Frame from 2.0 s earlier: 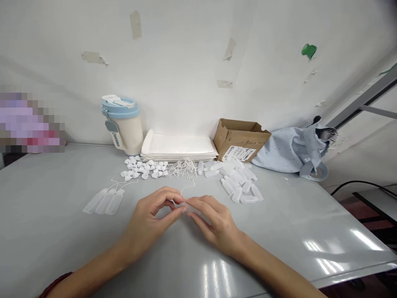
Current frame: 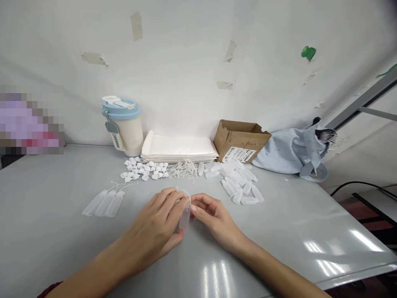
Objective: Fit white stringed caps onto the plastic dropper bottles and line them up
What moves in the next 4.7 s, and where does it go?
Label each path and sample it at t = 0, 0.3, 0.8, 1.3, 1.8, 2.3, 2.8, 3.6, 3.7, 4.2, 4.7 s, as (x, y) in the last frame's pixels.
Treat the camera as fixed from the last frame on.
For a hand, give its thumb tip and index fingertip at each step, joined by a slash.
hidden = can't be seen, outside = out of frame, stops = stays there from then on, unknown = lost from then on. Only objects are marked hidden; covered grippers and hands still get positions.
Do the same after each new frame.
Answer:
translucent plastic dropper bottle: (185, 216) (185, 219) (154, 207) (123, 203) (120, 205) (121, 204) (121, 205) (123, 203) stops
white stringed cap: (188, 198) (189, 198) (160, 190) (130, 191) stops
left hand: (179, 217)/(193, 203) (181, 221)/(194, 205) (151, 216)/(162, 198) (119, 212)/(132, 196) (116, 212)/(129, 199) (115, 212)/(128, 197) (117, 212)/(129, 196) (136, 205)/(138, 187) (145, 197)/(143, 188) (180, 165)/(182, 164) (185, 154)/(186, 155)
right hand: (190, 207)/(185, 205) (189, 205)/(183, 207) (185, 222)/(181, 207) (186, 219)/(182, 208) (185, 217)/(182, 208) (185, 217)/(181, 208) (185, 217)/(181, 209) (191, 206)/(188, 200) (197, 198)/(194, 193) (215, 183)/(205, 176) (220, 186)/(204, 177)

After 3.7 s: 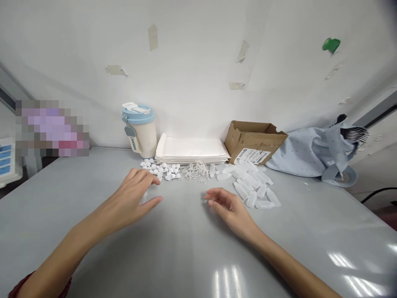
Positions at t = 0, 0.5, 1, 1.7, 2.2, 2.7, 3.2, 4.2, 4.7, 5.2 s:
translucent plastic dropper bottle: hidden hidden hidden (222, 183) (214, 191) (208, 200) (205, 207) (206, 213) (191, 210) (149, 199)
white stringed cap: hidden hidden hidden (188, 187) (193, 187) (193, 192) (196, 196) (203, 196) (193, 193) (153, 186)
left hand: (160, 197)/(158, 188) (192, 167)/(194, 166) (197, 156)/(198, 157) (187, 187)/(186, 186) (194, 194)/(191, 191) (195, 197)/(195, 199) (196, 199)/(199, 198) (203, 223)/(206, 198) (188, 214)/(195, 197) (146, 209)/(154, 189)
right hand: (210, 200)/(206, 195) (227, 186)/(217, 177) (233, 188)/(215, 179) (231, 187)/(215, 181) (217, 195)/(218, 189) (212, 204)/(214, 199) (204, 215)/(206, 200) (208, 210)/(200, 202) (200, 224)/(194, 202) (200, 217)/(196, 203)

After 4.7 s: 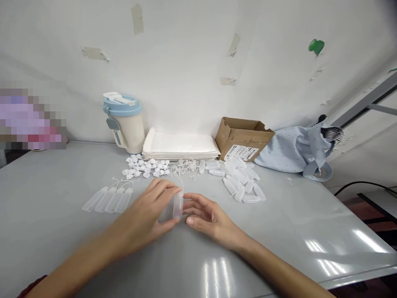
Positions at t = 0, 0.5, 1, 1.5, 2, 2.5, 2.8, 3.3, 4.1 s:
translucent plastic dropper bottle: (178, 206) (132, 197) (130, 200) (130, 200) (133, 201) (130, 202) (130, 201) (130, 201) (133, 198)
white stringed cap: (181, 189) (140, 183) (139, 186) (139, 185) (141, 186) (140, 186) (139, 186) (139, 186) hidden
left hand: (175, 211)/(183, 193) (131, 207)/(140, 186) (132, 209)/(142, 191) (131, 209)/(141, 191) (137, 211)/(144, 190) (131, 209)/(142, 191) (132, 210)/(141, 189) (133, 212)/(142, 187) (154, 192)/(153, 184)
right hand: (187, 220)/(181, 198) (187, 213)/(184, 200) (187, 210)/(184, 200) (187, 209)/(184, 199) (187, 210)/(185, 200) (188, 209)/(185, 199) (187, 209)/(185, 199) (187, 209)/(185, 199) (199, 195)/(196, 185)

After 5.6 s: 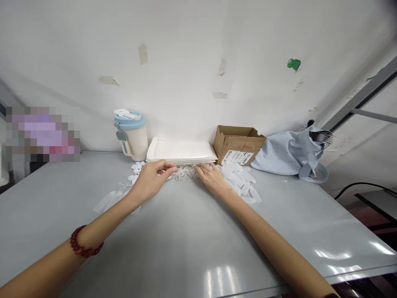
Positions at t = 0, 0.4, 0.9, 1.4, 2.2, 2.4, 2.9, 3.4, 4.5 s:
translucent plastic dropper bottle: (200, 170) (200, 171) (187, 196) (184, 197) (184, 204) (184, 204) (182, 202) (176, 207) (146, 203)
white stringed cap: (176, 171) (172, 176) (170, 185) (175, 190) (186, 190) (187, 190) (184, 188) (178, 194) (150, 191)
left hand: (177, 167)/(177, 171) (169, 173)/(170, 176) (166, 183)/(168, 186) (170, 189)/(172, 193) (183, 213)/(186, 194) (182, 212)/(186, 197) (182, 210)/(183, 192) (173, 213)/(176, 199) (144, 209)/(149, 198)
right hand: (201, 173)/(193, 171) (203, 174)/(195, 169) (189, 202)/(184, 183) (186, 203)/(181, 190) (181, 205)/(186, 196) (181, 201)/(187, 197) (183, 197)/(184, 196) (179, 204)/(178, 202) (180, 202)/(178, 202)

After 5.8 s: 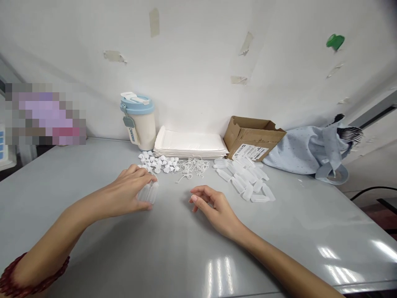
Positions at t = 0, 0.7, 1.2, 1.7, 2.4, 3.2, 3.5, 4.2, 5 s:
translucent plastic dropper bottle: (223, 175) (223, 173) (219, 173) (209, 180) (192, 190) (221, 171) (207, 183) (197, 193) (194, 199)
white stringed cap: (182, 177) (182, 178) (186, 178) (179, 175) (189, 186) (182, 180) (187, 183) (186, 185) (189, 191)
left hand: (151, 203)/(156, 185) (182, 191)/(185, 186) (182, 188)/(186, 181) (177, 175)/(174, 175) (185, 188)/(187, 188) (180, 181)/(179, 180) (177, 183)/(178, 180) (177, 186)/(178, 182) (190, 195)/(191, 188)
right hand: (192, 196)/(190, 194) (226, 176)/(222, 171) (225, 177)/(221, 174) (210, 184)/(206, 170) (194, 197)/(182, 182) (220, 173)/(215, 163) (209, 188)/(202, 172) (199, 201)/(192, 182) (192, 208)/(187, 192)

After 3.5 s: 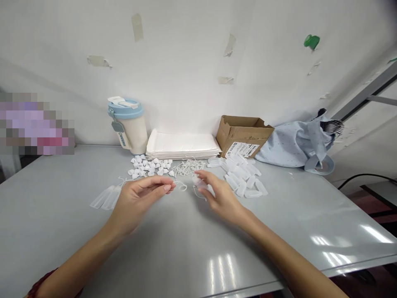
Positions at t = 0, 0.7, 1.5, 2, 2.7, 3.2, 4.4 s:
translucent plastic dropper bottle: (200, 183) (189, 193) (186, 200) (185, 201) (189, 202) (188, 202) (155, 197)
white stringed cap: (178, 185) (177, 187) (181, 192) (181, 193) (190, 187) (189, 187) (158, 184)
left hand: (169, 185)/(171, 182) (169, 188)/(170, 184) (183, 196)/(184, 189) (185, 198)/(186, 201) (183, 209)/(192, 192) (186, 210)/(191, 191) (153, 204)/(162, 190)
right hand: (202, 188)/(195, 172) (193, 201)/(185, 183) (185, 209)/(180, 193) (186, 208)/(183, 194) (185, 200)/(191, 194) (184, 200)/(190, 196) (184, 207)/(181, 196)

